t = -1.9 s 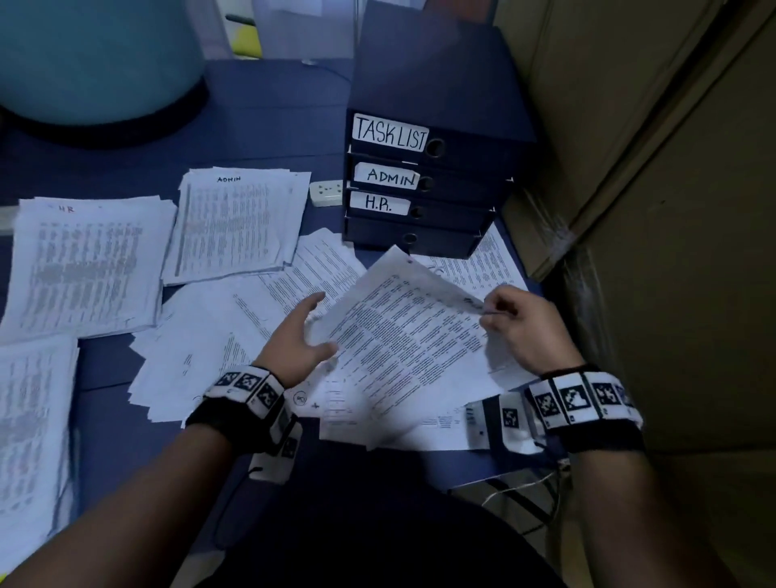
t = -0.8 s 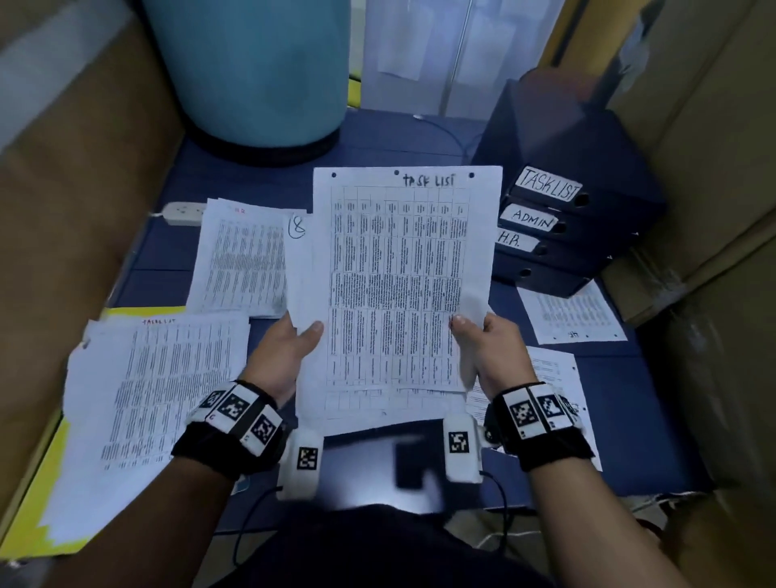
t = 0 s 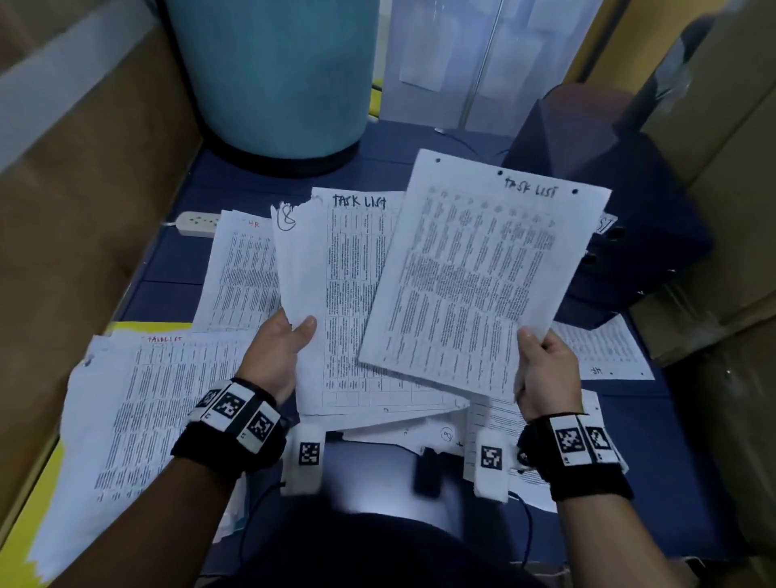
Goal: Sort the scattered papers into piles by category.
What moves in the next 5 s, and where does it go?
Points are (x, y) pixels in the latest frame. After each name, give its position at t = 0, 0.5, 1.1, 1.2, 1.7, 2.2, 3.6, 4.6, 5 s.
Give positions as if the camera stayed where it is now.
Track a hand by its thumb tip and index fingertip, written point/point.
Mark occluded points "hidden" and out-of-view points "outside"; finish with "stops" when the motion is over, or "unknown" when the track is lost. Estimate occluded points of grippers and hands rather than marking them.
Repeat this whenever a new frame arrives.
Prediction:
bunch of Task List sheets: (424, 297) (400, 318) (445, 292) (438, 296) (331, 325) (198, 417) (146, 429) stops
Task List sheet with circled 3: hidden hidden hidden hidden hidden hidden hidden (332, 225) (313, 282)
bunch of HR sheets: hidden hidden hidden hidden hidden (366, 371) (417, 370) (378, 348) (404, 345)
left hand: (311, 321)/(318, 304) (325, 319)/(330, 307) (308, 316)/(321, 307) (312, 319)/(324, 308) (277, 355)/(261, 327) (126, 441)/(118, 434) (396, 367)/(385, 362) (294, 325)/(292, 313) (305, 338)/(308, 313)
right hand: (526, 329)/(511, 329) (474, 344)/(466, 337) (545, 337)/(544, 323) (511, 340)/(507, 318) (388, 348)/(389, 334) (345, 355)/(350, 359) (483, 417)/(493, 402) (437, 322)/(432, 321) (452, 343)/(449, 327)

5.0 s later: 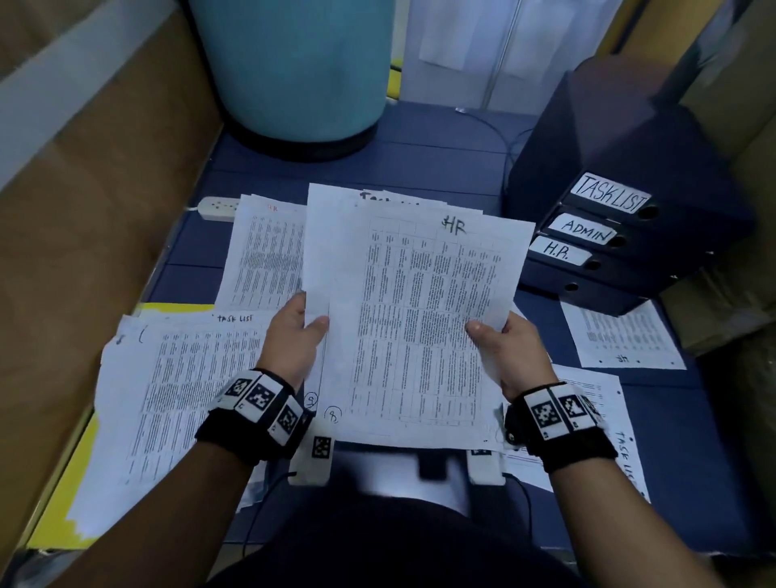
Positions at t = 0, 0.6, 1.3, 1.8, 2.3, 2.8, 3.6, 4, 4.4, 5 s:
Task List sheet with circled 3: (327, 261) (210, 401) (162, 407) stops
bunch of HR sheets: (418, 325) (418, 319) (405, 309) (416, 299) (449, 292) (407, 314) (451, 286) (412, 301) (353, 273) (289, 256)
left hand: (320, 318)/(323, 294) (145, 417)/(135, 405) (319, 310)/(327, 295) (315, 310)/(326, 292) (307, 299)/(315, 283) (325, 302)/(326, 289) (311, 289)/(322, 281) (301, 273)/(315, 275) (294, 300)/(284, 271) (228, 288)/(230, 267)
right hand: (468, 325)/(465, 309) (456, 322)/(451, 309) (449, 312)/(443, 297) (475, 297)/(472, 292) (538, 298)/(532, 296) (463, 312)/(457, 293) (526, 301)/(526, 288) (459, 305)/(462, 278) (413, 312)/(406, 300) (384, 285)/(382, 295)

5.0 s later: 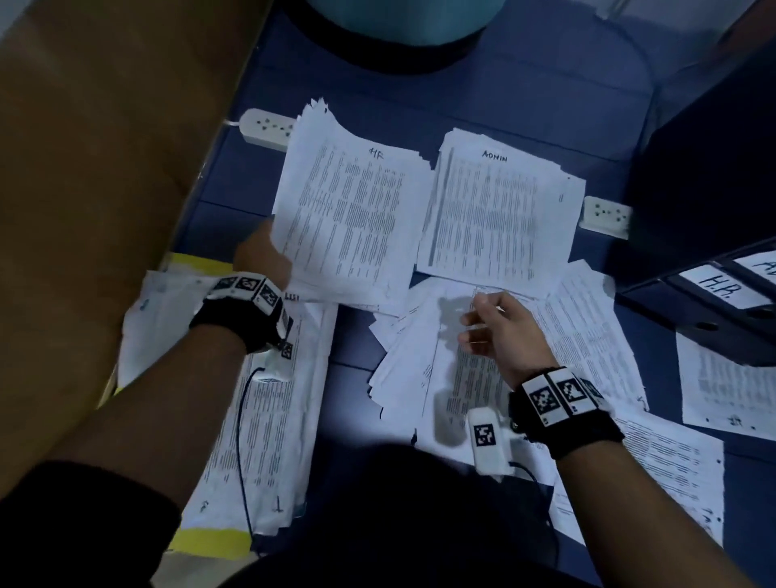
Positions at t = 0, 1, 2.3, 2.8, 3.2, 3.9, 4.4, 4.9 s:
hole-punched Task List sheet: (667, 467) (667, 467) (545, 480) (565, 492) (560, 418) (459, 372) (482, 360) hidden
sheets with sideways Task List heading: hidden hidden (580, 346) (580, 346) (582, 356) (586, 372) (766, 386) (565, 378)
left hand: (276, 256)/(278, 225) (540, 380)/(495, 337) (424, 377)/(446, 345) (464, 387)/(456, 347) (500, 389)/(491, 367) (412, 358)/(407, 357) (433, 351)/(429, 326) (477, 338)/(482, 335)
right hand: (478, 296)/(473, 309) (605, 448)/(602, 441) (614, 471)/(677, 448) (632, 459)/(628, 449) (666, 384)/(663, 382) (617, 407)/(623, 421) outside (634, 411)/(623, 415)

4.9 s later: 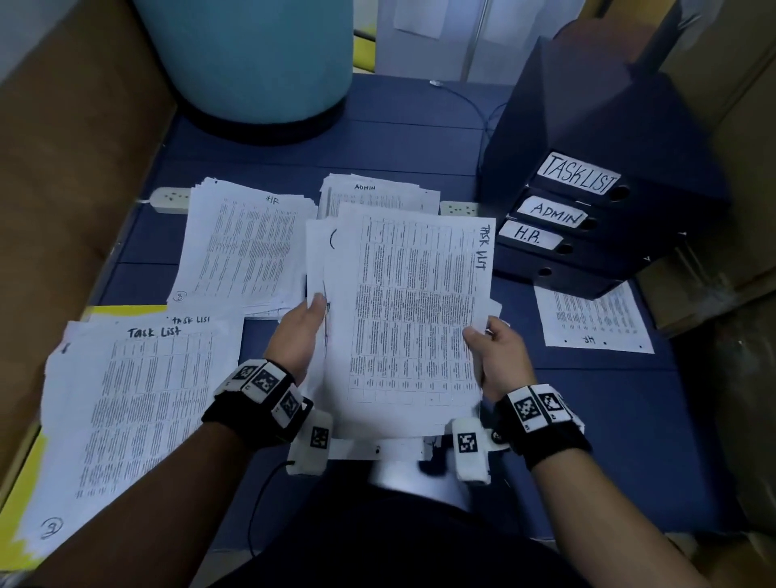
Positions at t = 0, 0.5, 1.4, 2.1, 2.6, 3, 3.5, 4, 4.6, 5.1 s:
sheets with sideways Task List heading: (410, 318) (426, 307) (391, 318) (244, 364) (169, 409) (134, 407) stops
single HR sheet: (365, 358) (365, 358) (365, 358) (365, 358) (365, 358) (372, 375) (420, 348) (335, 283) (248, 260) (240, 257)
single Admin sheet: hidden hidden hidden (425, 334) (425, 334) (425, 334) (425, 334) (425, 334) (378, 334) (383, 330)
left hand: (322, 293)/(337, 298) (330, 305)/(337, 287) (307, 292)/(311, 289) (159, 394)/(158, 373) (117, 418)/(95, 374) (319, 381)/(316, 355) (342, 370)/(323, 347) (278, 330)/(267, 312) (217, 288)/(184, 252) (251, 296)/(240, 266)
right hand: (463, 328)/(469, 340) (499, 315)/(503, 325) (459, 329)/(466, 332) (322, 342)/(330, 352) (349, 360)/(353, 373) (423, 382)/(440, 371) (472, 362)/(462, 350) (415, 333)/(417, 337) (403, 351)/(438, 350) (447, 349)/(445, 342)

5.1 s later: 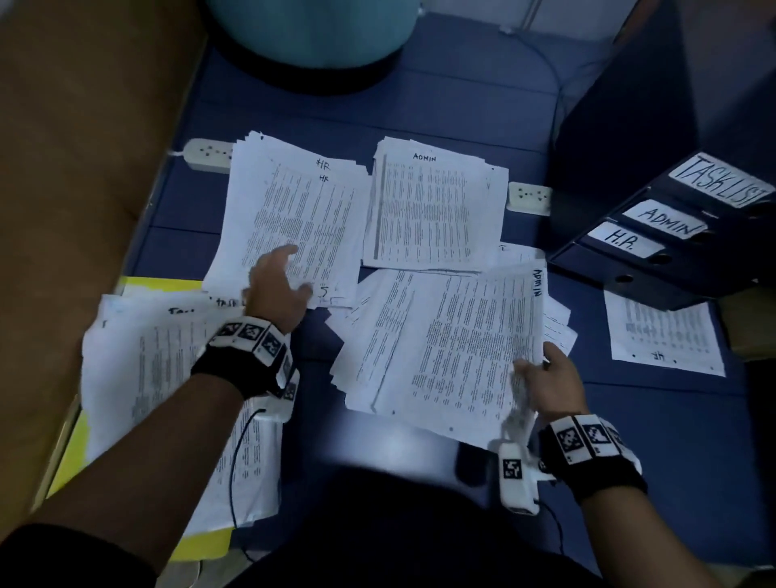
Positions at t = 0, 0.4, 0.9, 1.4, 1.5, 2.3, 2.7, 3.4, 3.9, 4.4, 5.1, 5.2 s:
single Admin sheet: (467, 346) (524, 378) (483, 256) (459, 192) (457, 192) (510, 216) (510, 216) hidden hidden hidden hidden hidden
bunch of Admin sheets: hidden hidden (407, 375) (407, 375) (407, 375) (434, 344) (471, 312) (457, 286) (493, 277) (443, 286) (470, 278) (490, 271)
left hand: (307, 284)/(295, 247) (430, 357)/(412, 303) (390, 285)/(377, 261) (376, 318)/(373, 296) (380, 324)/(378, 301) (386, 363)/(377, 328) (416, 355)/(424, 333) (370, 341)/(387, 322) (360, 330)/(374, 302) (392, 348)/(392, 317) (372, 325)/(388, 307) (364, 328)/(379, 302)
right hand: (520, 362)/(517, 353) (567, 376)/(561, 358) (515, 331)/(507, 317) (484, 247)/(486, 236) (476, 243)/(492, 238) (513, 365)/(513, 365) (567, 380)/(557, 376) (564, 362)/(554, 360) (639, 366)/(630, 356) (540, 359)/(538, 338) (572, 358)/(572, 341) (609, 356)/(615, 343)

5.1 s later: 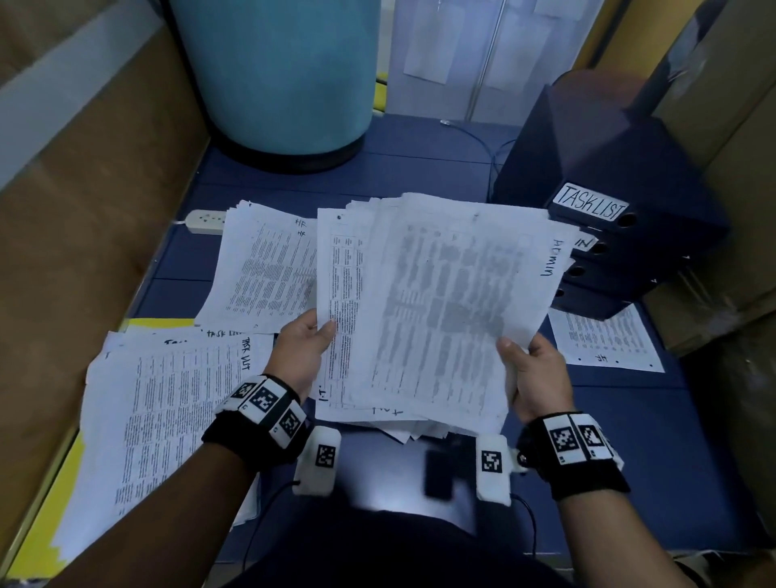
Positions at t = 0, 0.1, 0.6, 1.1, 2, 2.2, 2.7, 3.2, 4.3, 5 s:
bunch of Admin sheets: (436, 313) (453, 305) (463, 316) (433, 337) (438, 266) (418, 319) (394, 255) (396, 203) (387, 213) (387, 213)
Admin sheets marked 5: hidden hidden hidden hidden (380, 393) (380, 393) (380, 393) (380, 393) (423, 376) (412, 328)
left hand: (334, 325)/(346, 309) (328, 329)/(338, 305) (340, 330)/(358, 311) (372, 334)/(356, 330) (352, 302)/(348, 273) (351, 336)/(346, 310) (332, 310)/(333, 315) (336, 323)/(338, 313) (354, 367)/(348, 341) (337, 334)/(341, 325)
right hand: (500, 341)/(497, 327) (530, 338)/(530, 325) (507, 352)/(502, 336) (472, 363)/(468, 350) (473, 301)/(484, 285) (452, 349)/(458, 334) (443, 319)/(441, 309) (436, 261)/(435, 259) (465, 368)/(464, 356) (467, 359)/(487, 372)

